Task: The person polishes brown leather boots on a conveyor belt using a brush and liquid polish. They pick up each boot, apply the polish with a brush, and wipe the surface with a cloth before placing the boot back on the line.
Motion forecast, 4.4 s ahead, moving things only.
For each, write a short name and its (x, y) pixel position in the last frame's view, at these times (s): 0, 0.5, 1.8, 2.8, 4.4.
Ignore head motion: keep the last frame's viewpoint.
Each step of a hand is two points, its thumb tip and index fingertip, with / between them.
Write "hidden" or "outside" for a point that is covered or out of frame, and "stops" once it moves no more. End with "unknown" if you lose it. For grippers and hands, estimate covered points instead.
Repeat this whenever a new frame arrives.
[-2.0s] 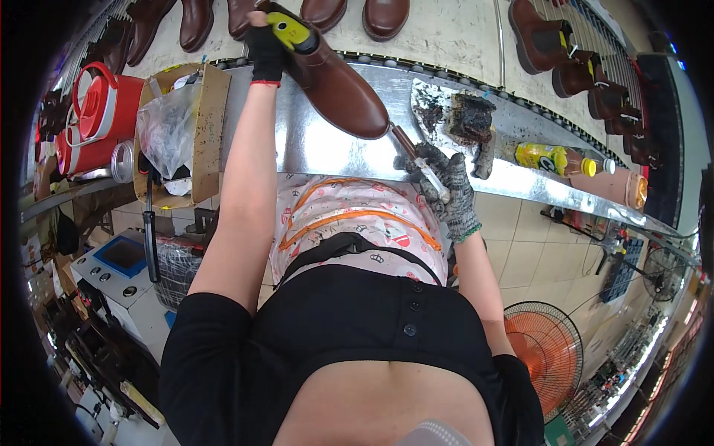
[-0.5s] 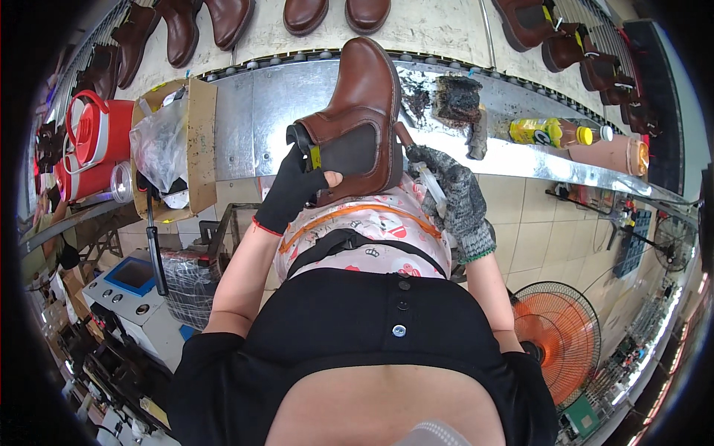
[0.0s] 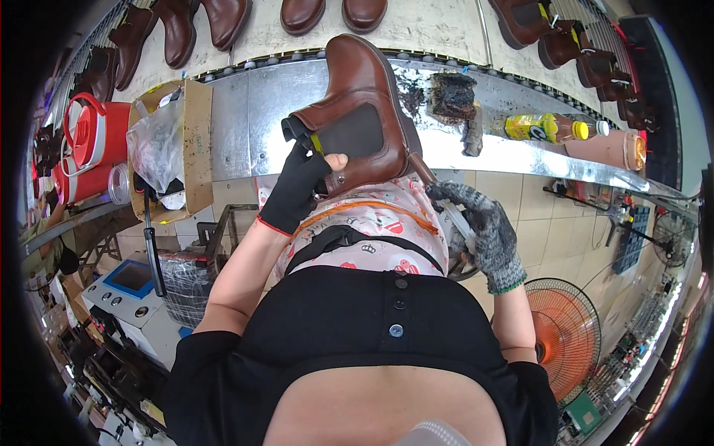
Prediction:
brown leather ankle boot: (359, 123) (361, 107) (322, 100) (319, 90) (377, 80)
syringe applicator with brown polish: (440, 196) (449, 195) (476, 143) (401, 118) (415, 158)
white wiping cloth: (171, 201) (171, 201) (171, 201) (171, 201) (153, 197)
left hand: (337, 156)/(333, 132) (331, 123)/(342, 118) (270, 122)/(305, 109) (343, 139)/(308, 109) (118, 190)/(116, 184)
right hand: (448, 223)/(438, 193) (456, 235)/(446, 201) (469, 153)/(485, 136) (387, 167)/(401, 116) (424, 111)/(432, 99)

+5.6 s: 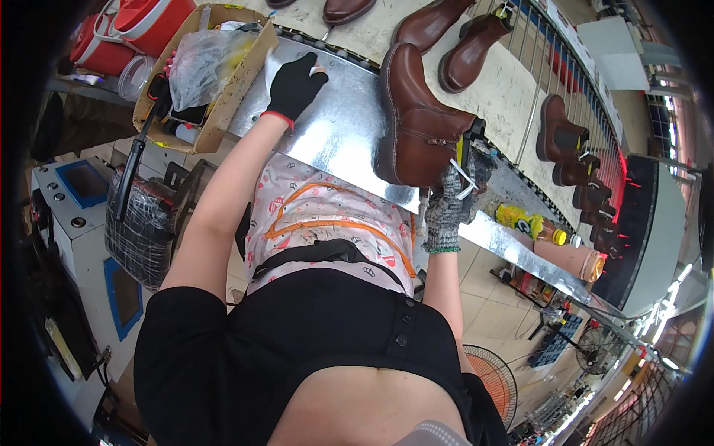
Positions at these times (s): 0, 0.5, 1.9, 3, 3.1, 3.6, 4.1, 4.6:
white wiping cloth: (317, 72) (324, 44) (379, 59) (374, 61) (373, 64) (350, 103) (173, 87) (178, 89)
left hand: (326, 72)/(318, 64) (320, 20)/(315, 7) (375, 86)/(381, 81) (373, 101)/(381, 97) (374, 106)/(382, 102) (339, 91)/(337, 88) (186, 98)/(176, 87) (235, 82)/(236, 68)
right hand: (439, 175)/(453, 166) (441, 174)/(453, 166) (440, 178)/(455, 170) (439, 176)/(457, 166) (440, 176)/(456, 164) (448, 176)/(456, 170) (461, 176)/(464, 167) (452, 175)/(462, 168)

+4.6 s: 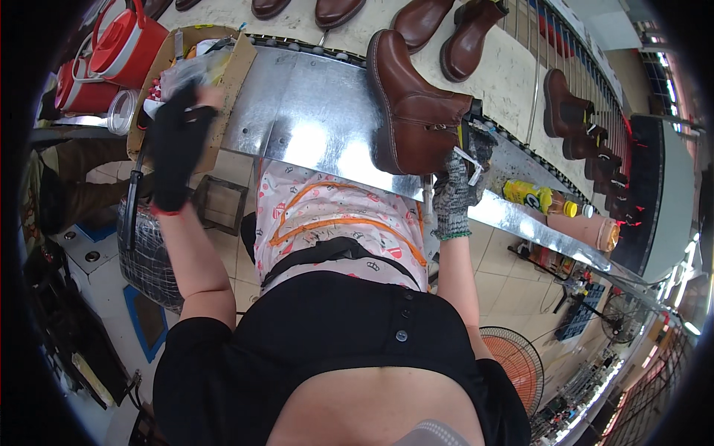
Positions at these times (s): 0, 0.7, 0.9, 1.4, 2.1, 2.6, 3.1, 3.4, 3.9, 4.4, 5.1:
brown leather ankle boot: (415, 109) (410, 110) (408, 109) (409, 109) (414, 109) (497, 109) (518, 90) (526, 95) (526, 95) (533, 79) (541, 86)
brown leather ankle boot: (470, 40) (470, 40) (470, 40) (470, 40) (470, 40) (470, 40) (470, 40) (470, 40) (470, 40) (471, 49) (355, 96)
syringe applicator with brown polish: (427, 193) (427, 193) (427, 193) (427, 193) (427, 193) (427, 193) (427, 193) (427, 193) (427, 193) (427, 193) (426, 177)
left hand: (214, 100)/(214, 87) (378, 135)/(380, 128) (377, 136)/(378, 130) (335, 107)/(329, 84) (342, 110)/(339, 81) (354, 124)/(357, 90) (405, 165)/(432, 140) (401, 158)/(421, 136) (487, 56)/(461, 24) (488, 49)/(470, 29) (364, 102)/(350, 81)
right hand: (452, 158)/(462, 149) (433, 155)/(447, 139) (426, 158)/(450, 138) (434, 154)/(443, 143) (451, 150)/(457, 142) (550, 161)/(540, 142) (527, 93)/(537, 96) (516, 167)/(518, 154) (514, 121)/(539, 131) (521, 84)/(541, 92) (430, 194)/(439, 176)

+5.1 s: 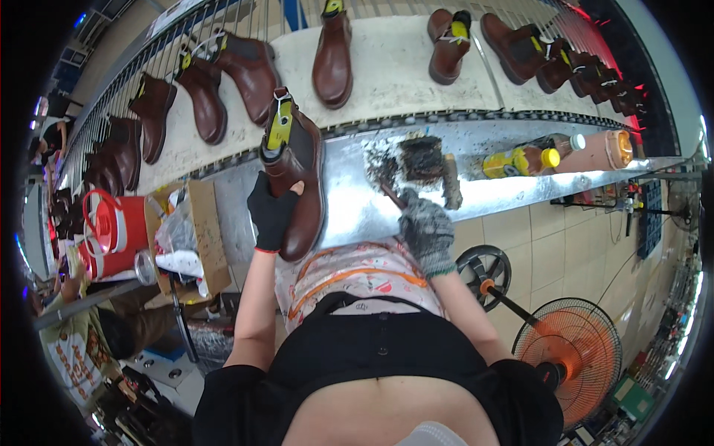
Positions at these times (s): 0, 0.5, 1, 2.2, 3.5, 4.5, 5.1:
brown leather ankle boot: (295, 178) (296, 190) (295, 186) (293, 197) (273, 181) (280, 171) (288, 164)
syringe applicator with brown polish: (399, 204) (448, 198) (449, 204) (387, 185) (345, 188) (373, 214) (389, 211)
left hand: (299, 183)/(282, 172) (235, 118)/(273, 110) (205, 120)/(272, 140) (184, 200)/(273, 198) (168, 172)/(227, 170) (172, 150)/(216, 139) (209, 134)/(211, 127)
right hand: (410, 218)/(412, 196) (439, 218)/(443, 207) (442, 218)/(461, 191) (424, 221)/(390, 182) (371, 196)/(350, 178) (412, 185)/(374, 202) (435, 181)/(390, 195)

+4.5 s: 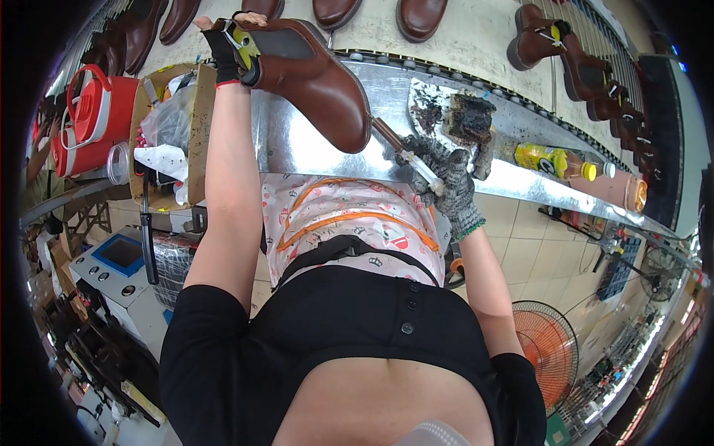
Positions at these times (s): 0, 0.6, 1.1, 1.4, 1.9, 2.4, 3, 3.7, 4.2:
brown leather ankle boot: (309, 80) (320, 77) (329, 94) (342, 113) (359, 127) (353, 135) (359, 139) (376, 128) (373, 111)
syringe applicator with brown polish: (408, 156) (423, 159) (441, 141) (438, 140) (427, 151) (409, 180) (433, 197) (451, 230) (484, 195)
left hand: (192, 26)/(249, 26) (245, 17)/(246, 13) (279, 68)/(239, 58) (305, 114)/(253, 94) (324, 164)/(291, 106) (320, 189)/(308, 142) (339, 194)/(330, 150) (351, 162)/(352, 136) (333, 143)/(344, 116)
right hand: (462, 141)/(411, 144) (482, 147)/(428, 143) (469, 145)/(459, 127) (458, 145)/(449, 129) (431, 169)/(432, 140) (417, 191)/(410, 167) (475, 187)/(436, 181) (458, 277)/(452, 231) (478, 220)/(485, 200)

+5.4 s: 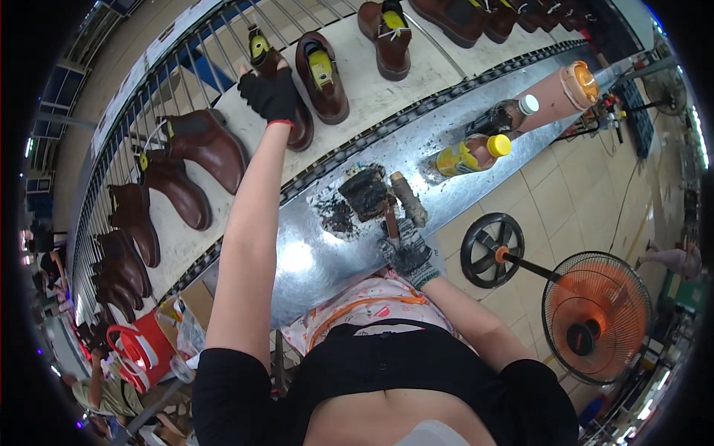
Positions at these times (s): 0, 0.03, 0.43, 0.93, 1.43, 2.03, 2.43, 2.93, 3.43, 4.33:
brown leather ankle boot: (279, 95) (279, 94) (275, 105) (254, 261) (267, 281) (260, 296) (245, 324) (244, 334) (245, 332) (233, 290)
syringe applicator with brown polish: (392, 226) (392, 227) (390, 229) (393, 218) (415, 229) (404, 234) (355, 273) (321, 283) (314, 292) (293, 277)
left hand: (290, 65)/(253, 66) (287, 71)/(246, 74) (292, 107)/(264, 100) (275, 272)/(248, 250) (218, 281)/(230, 243) (179, 256)/(225, 261) (177, 312)/(227, 308) (184, 326)/(236, 313) (184, 324)/(235, 311) (159, 287)/(191, 284)
right hand: (380, 244)/(386, 227) (379, 245)/(386, 228) (378, 243)/(383, 224) (380, 233)/(388, 218) (409, 240)/(414, 209) (400, 248)/(404, 227) (378, 318)/(361, 252) (366, 302)/(314, 289) (357, 322)/(311, 295) (323, 280)/(289, 278)

